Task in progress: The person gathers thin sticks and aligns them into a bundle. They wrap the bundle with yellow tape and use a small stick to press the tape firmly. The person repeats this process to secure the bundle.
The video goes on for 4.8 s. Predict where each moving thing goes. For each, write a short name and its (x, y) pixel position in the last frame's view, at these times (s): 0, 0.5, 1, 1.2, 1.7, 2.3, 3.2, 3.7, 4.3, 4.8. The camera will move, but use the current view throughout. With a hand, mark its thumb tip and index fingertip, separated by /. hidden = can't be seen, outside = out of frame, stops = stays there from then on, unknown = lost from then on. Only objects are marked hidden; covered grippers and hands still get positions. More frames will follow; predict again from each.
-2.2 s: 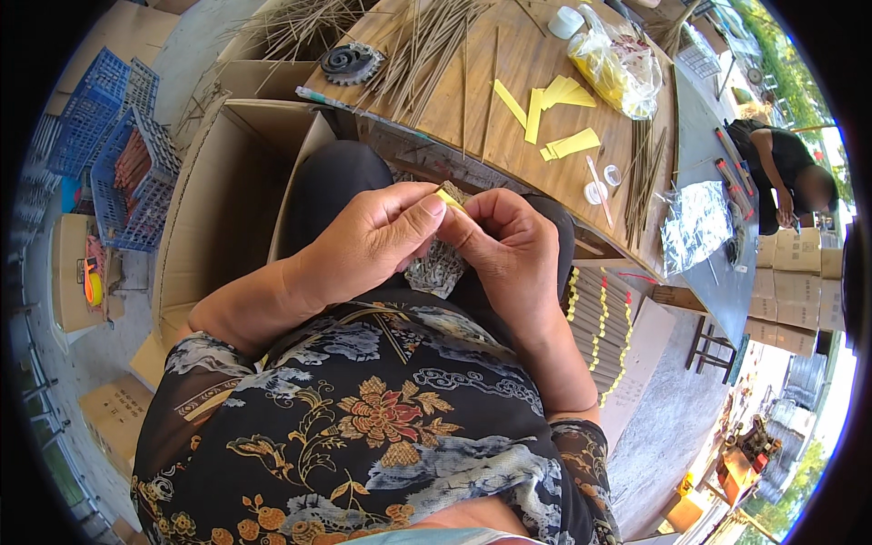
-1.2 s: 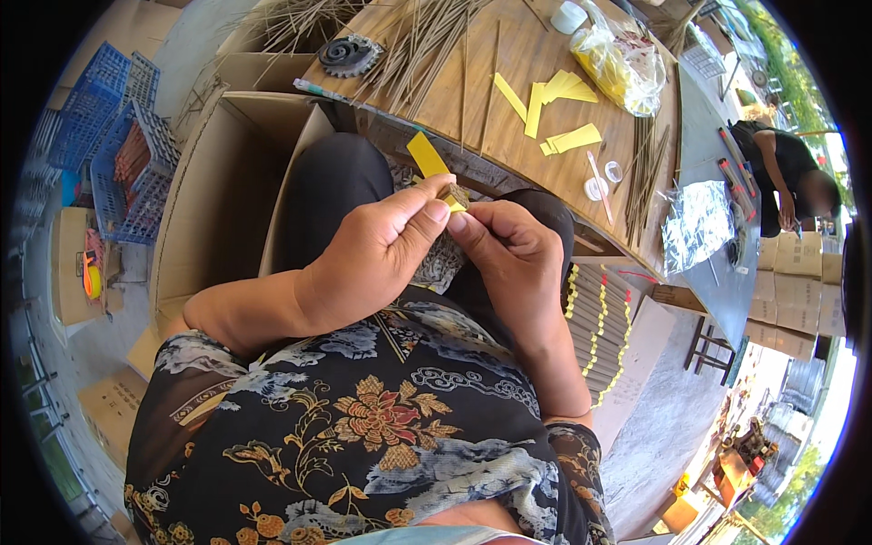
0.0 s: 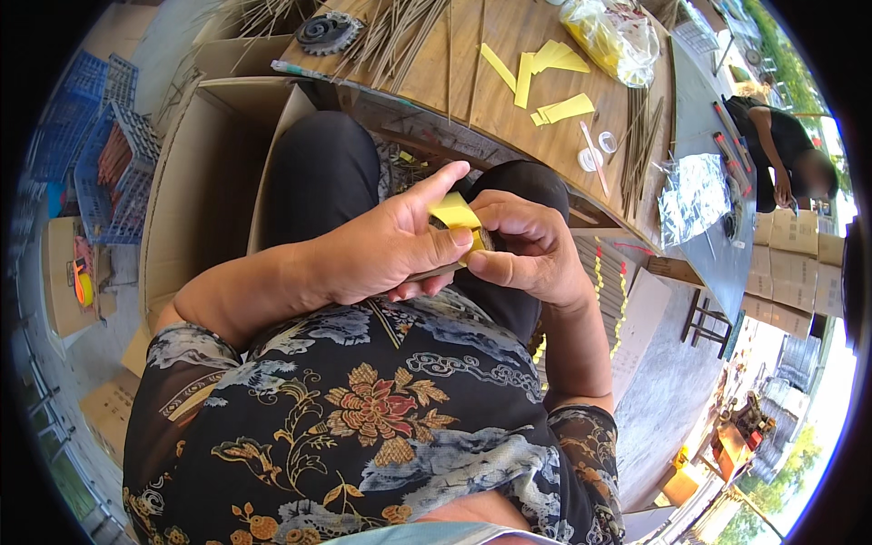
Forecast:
bundle of thin brown sticks: (456, 252) (452, 222) (455, 220) (451, 210) (454, 204) (469, 247) (416, 287) (423, 297) (434, 237) (412, 260)
yellow paper strip: (456, 214) (464, 207) (461, 212) (457, 201) (431, 160) (451, 203) (460, 284) (473, 312) (456, 218) (450, 226)
left hand: (470, 233)/(460, 179) (446, 202)/(430, 151) (455, 204)/(442, 151) (449, 195)/(429, 141) (449, 199)/(414, 126) (467, 234)/(451, 159) (448, 247)/(479, 202) (477, 265)/(498, 253) (449, 210)/(445, 188) (435, 214)/(460, 219)
right hand: (472, 267)/(467, 239) (452, 238)/(483, 223) (456, 241)/(479, 240) (460, 213)/(487, 213) (454, 217)/(457, 213) (476, 266)/(469, 239) (474, 279)/(467, 266) (492, 304)/(478, 292) (436, 251)/(467, 228) (450, 252)/(470, 239)

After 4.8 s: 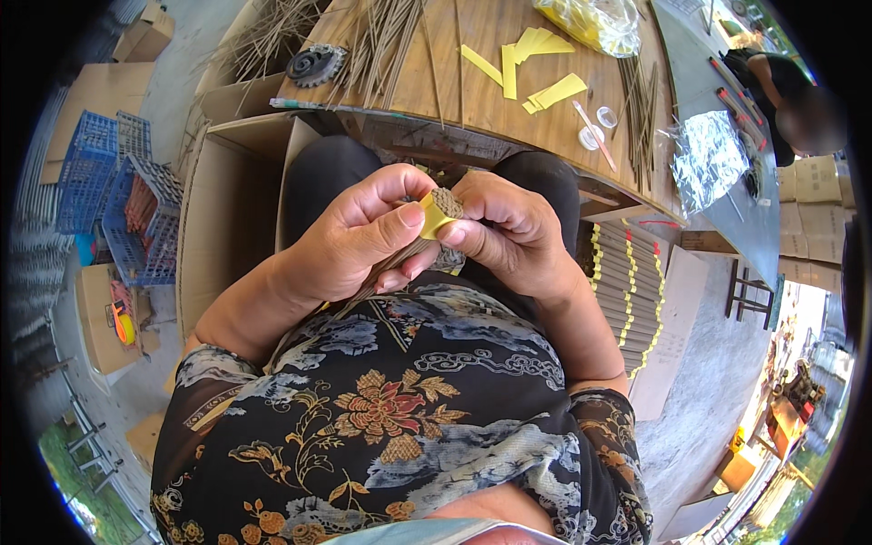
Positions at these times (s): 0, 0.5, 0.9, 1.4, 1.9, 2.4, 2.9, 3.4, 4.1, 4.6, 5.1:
bundle of thin brown sticks: (402, 255) (414, 270) (509, 268) (514, 204) (510, 154) (517, 135) (508, 128) (504, 116) (471, 127) stops
yellow paper strip: (433, 218) (452, 239) (505, 264) (560, 161) (547, 97) (549, 89) (541, 81) (525, 50) (490, 40) (484, 42) (494, 36)
small flat glue stick spatula: (593, 135) (593, 135) (593, 135) (598, 125) (603, 114) (603, 146) (607, 141) (630, 143) (522, 80) (510, 73) (505, 89)
left hand: (411, 207)/(443, 210) (440, 221)/(467, 222) (515, 271)/(522, 276) (563, 133)/(554, 156) (536, 69)/(549, 92) (538, 62)/(557, 80) (530, 56)/(548, 71) (501, 23)/(537, 54) (469, 17)/(524, 40) (458, 25)/(505, 39) (461, 21)/(513, 39)
right hand: (438, 242)/(458, 229) (459, 276)/(457, 208) (500, 314)/(516, 233) (611, 146)/(616, 121) (606, 146)/(605, 148) (620, 164)/(614, 162) (624, 150)/(623, 153) (649, 167)/(640, 173) (570, 114)/(551, 115) (560, 111)/(541, 110) (556, 122)/(540, 122)

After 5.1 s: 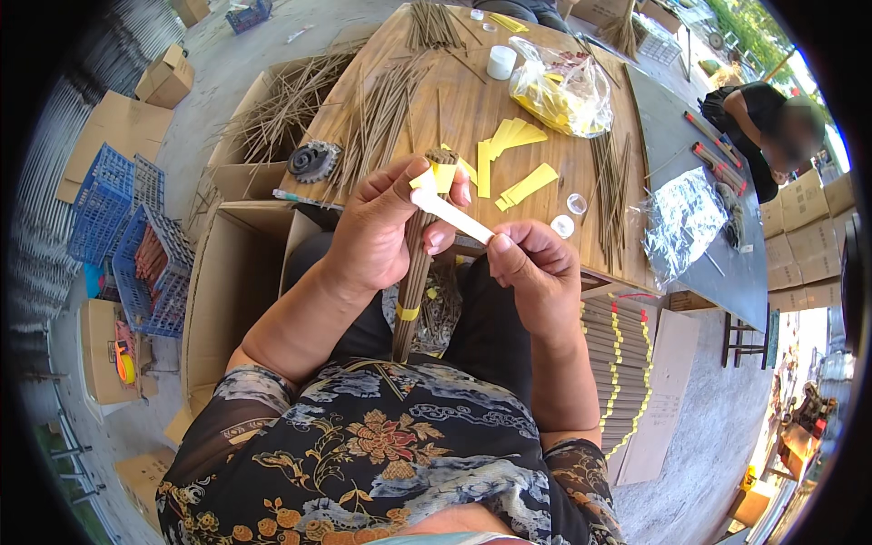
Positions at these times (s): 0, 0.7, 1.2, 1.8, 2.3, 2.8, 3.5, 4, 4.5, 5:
bundle of thin brown sticks: (418, 262) (455, 251) (451, 276) (441, 294) (433, 281) (432, 291) (423, 299) (410, 302) (364, 209) (355, 243)
yellow paper strip: (437, 177) (484, 194) (499, 218) (474, 245) (463, 224) (454, 234) (448, 252) (433, 243) (283, 102) (247, 161)
small flat glue stick spatula: (454, 217) (559, 211) (566, 227) stops
left hand: (409, 167)/(454, 176) (464, 180)/(490, 182) (482, 217)/(499, 197) (454, 216)/(507, 236) (439, 196)/(500, 200) (429, 207)/(491, 221) (432, 227)/(488, 234) (401, 209)/(474, 207) (239, 112)/(308, 82) (270, 119)/(278, 145)
right hand: (499, 240)/(488, 240) (567, 236)/(572, 230) (481, 237)/(485, 180) (473, 258)/(479, 209) (486, 240)/(474, 184) (475, 235)/(461, 194) (461, 251)/(449, 202) (461, 242)/(457, 164) (392, 314)/(397, 296) (407, 299)/(428, 291)

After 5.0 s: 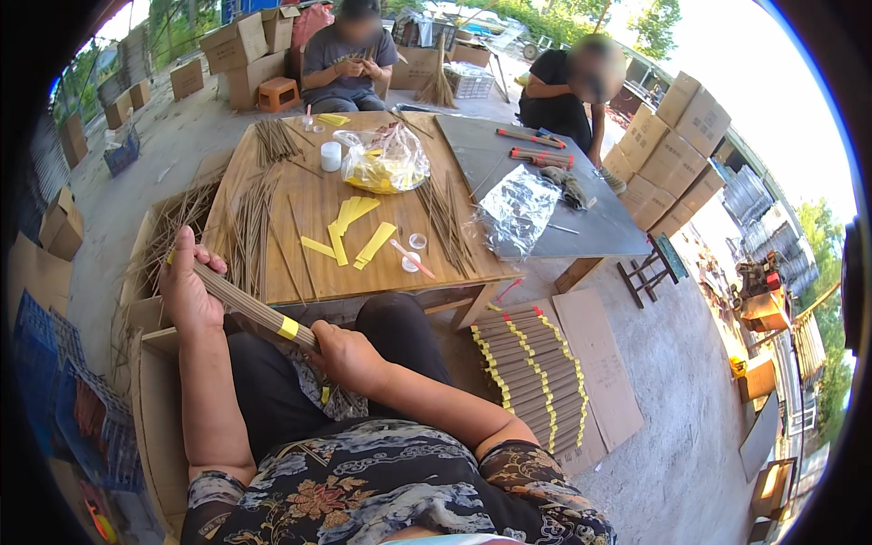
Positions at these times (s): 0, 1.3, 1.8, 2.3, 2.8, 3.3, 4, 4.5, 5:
bundle of thin brown sticks: (256, 311) (256, 310) (251, 304) (284, 214) (265, 286) (267, 297) (284, 339) (284, 316) (289, 341)
yellow paper strip: (173, 259) (158, 250) hidden hidden hidden hidden (378, 425) (380, 420) (381, 416)
left hand: (185, 226)/(191, 246) (209, 238)/(213, 260) (199, 237)/(212, 255) (284, 241)/(279, 241) (349, 320)/(351, 300) (224, 262)/(230, 247) (208, 252)/(222, 281) (219, 240)/(225, 270) (216, 249)/(221, 287)
right hand: (309, 352)/(322, 340) (333, 360)/(336, 326) (336, 367)/(337, 368) (329, 346)/(327, 334) (356, 327)/(359, 295) (342, 361)/(346, 333) (299, 367)/(317, 361) (304, 337)/(326, 331) (295, 373)/(308, 356)

